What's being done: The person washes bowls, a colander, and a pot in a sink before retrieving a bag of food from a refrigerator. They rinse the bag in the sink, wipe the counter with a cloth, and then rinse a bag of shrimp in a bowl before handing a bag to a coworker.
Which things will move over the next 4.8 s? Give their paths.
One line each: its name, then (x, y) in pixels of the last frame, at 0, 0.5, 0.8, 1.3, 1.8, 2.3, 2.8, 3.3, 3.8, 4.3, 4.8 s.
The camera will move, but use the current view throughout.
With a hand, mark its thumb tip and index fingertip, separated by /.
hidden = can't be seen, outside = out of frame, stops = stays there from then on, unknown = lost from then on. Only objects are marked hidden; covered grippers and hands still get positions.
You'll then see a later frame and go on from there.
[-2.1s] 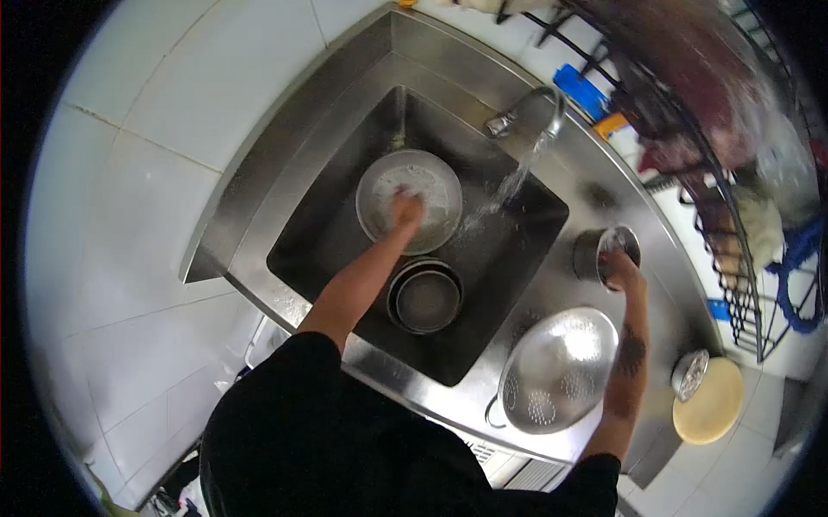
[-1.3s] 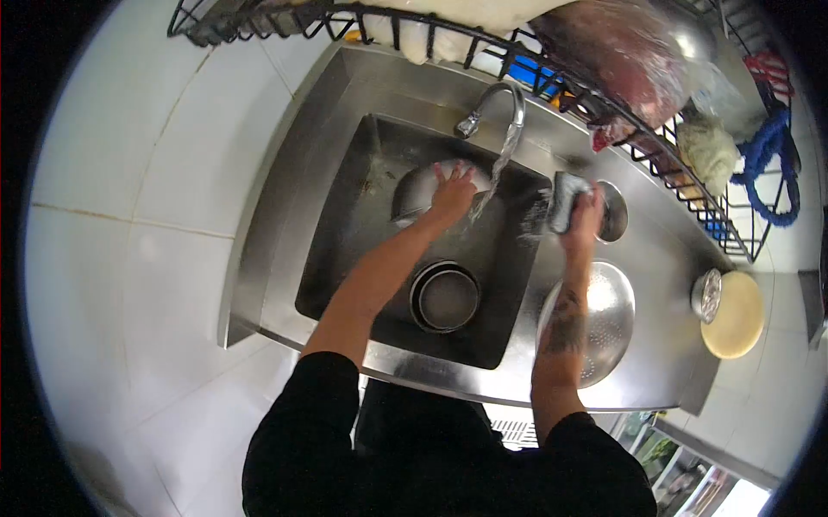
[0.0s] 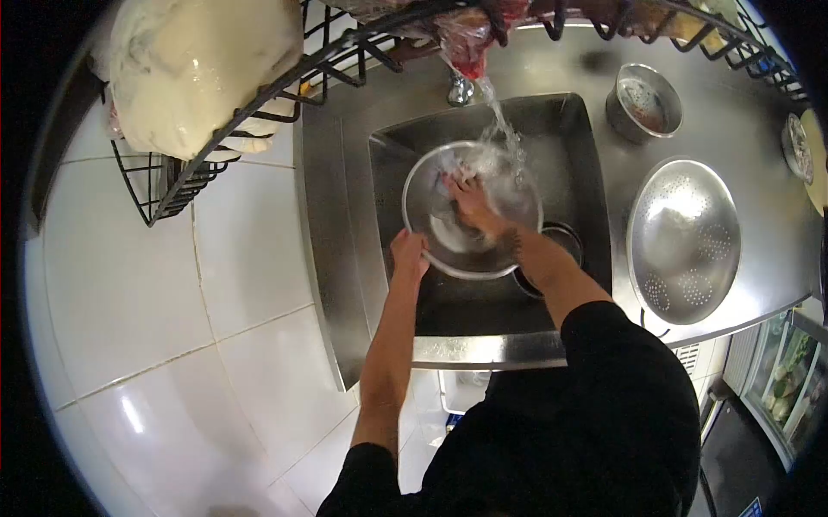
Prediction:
large steel mixing bowl: (472, 209) (460, 195) (484, 209) (457, 206) (448, 194) (539, 186) (501, 168) (488, 191) (532, 197) (729, 257) hidden
scouring sponge: (458, 181) (474, 185) (469, 152) (475, 143) (459, 134) (638, 75) (643, 100) stops
steel colander with handle: (683, 242) (683, 242) (683, 242) (683, 242) (683, 242) (683, 242) (683, 242) (683, 242) (678, 240) (802, 305) (728, 247)
left hand: (421, 234)/(420, 230) (409, 204)/(410, 204) (439, 178)/(451, 187) (427, 209)/(428, 227) (419, 191)/(420, 211) (523, 139)/(519, 144) (489, 124)/(492, 123) (461, 136)/(473, 121) (507, 163)/(530, 156) (671, 248)/(691, 231) (580, 244)/(574, 233)
right hand: (455, 198)/(448, 177) (475, 191)/(462, 179) (454, 158)/(468, 132) (482, 158)/(470, 152) (459, 149)/(452, 139) (638, 84)/(647, 73) (535, 157)/(529, 130) (514, 164)/(492, 138) (723, 283)/(742, 283) (791, 377)/(788, 375) (758, 315)/(760, 310)

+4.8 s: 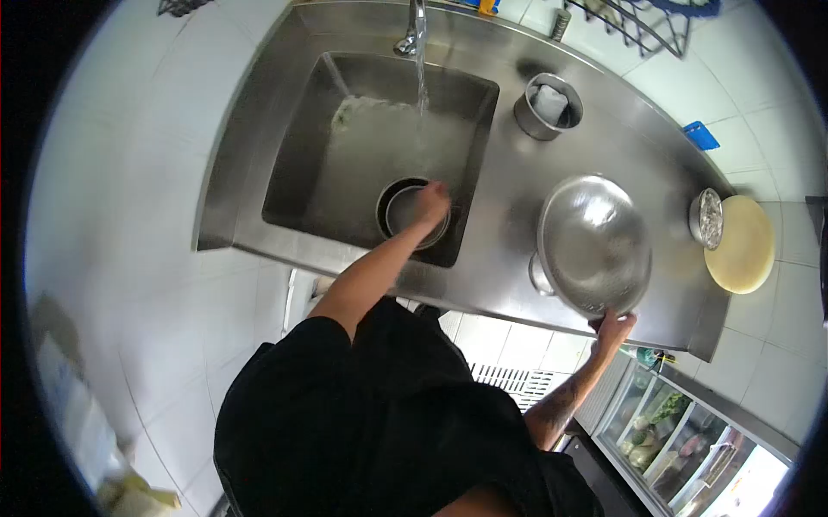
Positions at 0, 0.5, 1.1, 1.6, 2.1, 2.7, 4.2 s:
scouring sponge: (550, 103) (549, 100) (509, 87) (435, 109) (436, 157) (583, 102) (429, 105)
medium steel bowl: (415, 216) (411, 203) (412, 120) (424, 121) (426, 101) (507, 124) (592, 253)
small steel bowl: hidden hidden (391, 190) (391, 190) (391, 190) (391, 190) (440, 115)
left hand: (447, 192)/(446, 184) (404, 181)/(401, 166) (396, 115)/(402, 109) (390, 98)/(400, 86) (437, 78)/(446, 76) (470, 120)/(462, 116) (402, 108)/(405, 97)
right hand: (615, 306)/(619, 308) (553, 98)/(563, 105) (502, 84)/(517, 75) (416, 113)/(419, 109) (450, 149)/(446, 147) (536, 191)/(564, 128) (420, 106)/(427, 98)

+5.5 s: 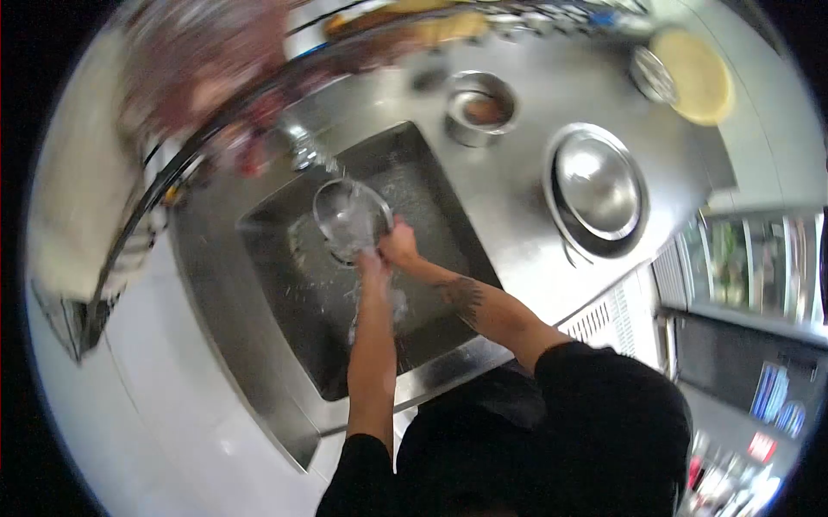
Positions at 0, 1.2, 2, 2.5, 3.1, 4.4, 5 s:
scouring sponge: hidden hidden (427, 239) (352, 217) hidden (392, 206) (449, 121)
small steel bowl: (352, 220) (587, 169) (602, 200) stops
small steel bowl: (351, 250) (351, 250) (327, 235) (333, 214) (336, 218) (374, 239) (353, 205)
left hand: (363, 234)/(366, 229) (558, 153)/(559, 143) (328, 247)/(324, 248) (324, 214)/(317, 194) (351, 235)/(341, 231) (372, 258)/(382, 259) (361, 194)/(366, 186)
right hand: (382, 231)/(396, 217) (458, 298)/(448, 292) (438, 215)/(413, 211) (347, 209)/(350, 203) (373, 230)/(378, 221) (394, 194)/(379, 209) (441, 140)/(461, 106)

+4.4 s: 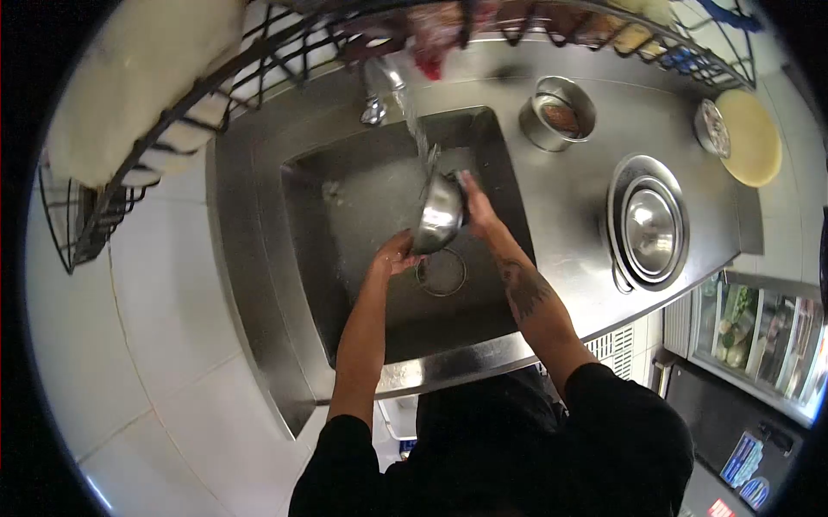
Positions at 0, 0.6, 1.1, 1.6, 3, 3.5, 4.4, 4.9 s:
scouring sponge: (457, 185) (541, 116) hidden hidden hidden hidden hidden hidden
steel colander with handle: (647, 222) (647, 222) (647, 222) (647, 222) (629, 401) (630, 346) (654, 298) (638, 303)
medium steel bowl: (651, 230) (651, 230) (651, 230) (651, 230) (629, 393) (630, 338) hidden hidden
small steel bowl: (439, 213) (438, 170) (550, 234) (688, 244) (635, 391) (639, 337) hidden hidden
wide perforated steel colander: hidden hidden hidden hidden (619, 261) (569, 249) (587, 295) (597, 328)
shiny steel bowl: hidden hidden hidden hidden (608, 273) (563, 235) (551, 294) (540, 335)
left hand: (420, 233)/(429, 236) (434, 164)/(441, 157) (355, 112)/(366, 121) (401, 131)/(387, 118) (603, 285)/(599, 280) (555, 242)/(555, 244) (538, 263)/(536, 260) (538, 346)/(534, 339)
right hand: (462, 174)/(441, 185) (540, 133)/(562, 107) (555, 243)/(558, 211) (692, 270)/(695, 265) (634, 427)/(633, 428) (637, 378)/(637, 377) (655, 300)/(654, 296) (640, 261)/(639, 259)

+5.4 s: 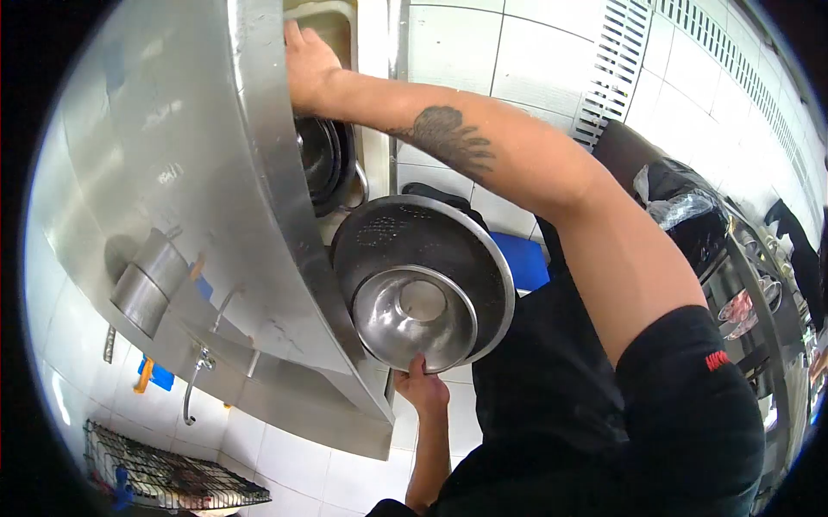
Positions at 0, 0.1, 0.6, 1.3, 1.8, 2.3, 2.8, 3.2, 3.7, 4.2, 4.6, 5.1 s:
scouring sponge: hidden hidden hidden hidden hidden hidden hidden (290, 296) (290, 296) (296, 287) (270, 303) (244, 299)
medium steel bowl: (313, 153) (316, 155) (344, 117) (340, 21) (306, 108) (311, 140) hidden hidden hidden hidden hidden hidden
small steel bowl: hidden hidden hidden (330, 2) (293, 81) (302, 142) hidden hidden hidden hidden hidden hidden
small round steel pot: (263, 390) (263, 390) (263, 390) (263, 390) (263, 390) (263, 390) (263, 390) (263, 390) (263, 390) (263, 390) (263, 390) (231, 346)
wide perforated steel colander: (424, 274) (420, 278) (403, 287) (328, 165) (328, 165) (328, 165) hidden hidden hidden hidden hidden hidden
shiny steel bowl: (415, 318) (412, 319) (411, 324) (307, 178) (378, 284) (327, 220) (321, 144) hidden hidden hidden hidden hidden
left hand: (417, 354)/(407, 349) (413, 355)/(403, 349) (411, 354)/(402, 349) (308, 222)/(309, 206) (383, 325)/(378, 307) (325, 260)/(321, 243) (318, 186)/(324, 184) (390, 465)/(361, 461) (305, 334)/(311, 329) (228, 366)/(224, 377) (230, 348)/(233, 340) (250, 302)/(254, 303)
right hand: (278, 78)/(269, 50) (274, 96)/(265, 68) (286, 102)/(285, 73) (279, 242)/(248, 189) (311, 70)/(323, 9) (411, 99)/(414, 71) (562, 132)/(563, 114) (322, 359)/(313, 338) (264, 373)/(259, 369) (296, 286)/(292, 283) (257, 297)/(268, 295) (237, 298)/(233, 282)

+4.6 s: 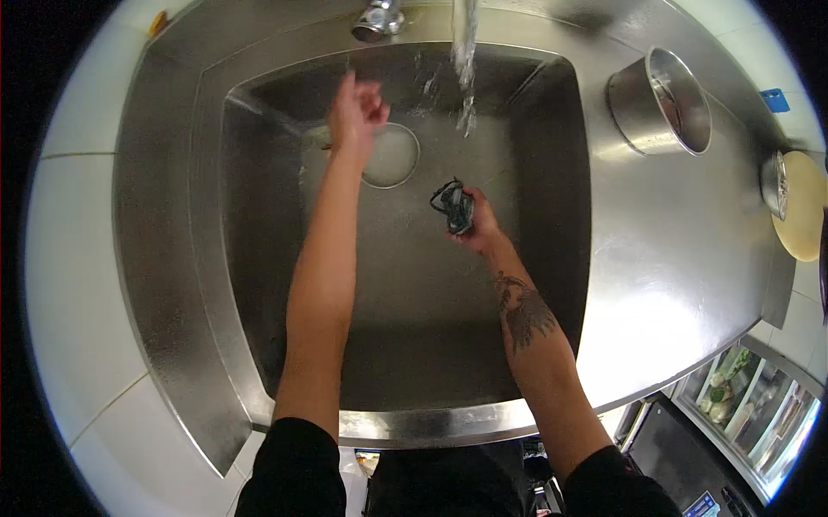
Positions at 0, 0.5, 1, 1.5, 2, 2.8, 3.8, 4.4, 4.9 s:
scouring sponge: (454, 207) (460, 156) (475, 196) (419, 202) (477, 201) (802, 168) hidden hidden hidden
small round steel pot: (388, 155) (446, 140) (459, 149) (424, 183) (444, 158) (460, 438) hidden hidden hidden
chrome faucet handle: (375, 22) (375, 22) (375, 22) (375, 22) (375, 22) (375, 22) (375, 22) (375, 22) (402, 13)
left hand: (356, 78)/(364, 88) (411, 137)/(405, 141) (455, 145)/(447, 128) (405, 172)/(408, 164) (447, 155)/(465, 144) (438, 391)/(451, 405) (243, 409)/(225, 397) (276, 425)/(264, 415) (278, 423)/(271, 414)
right hand: (467, 186)/(453, 196) (458, 137)/(466, 129) (487, 172)/(503, 166) (427, 190)/(421, 177) (491, 211)/(484, 198) (499, 383)/(470, 367) unknown

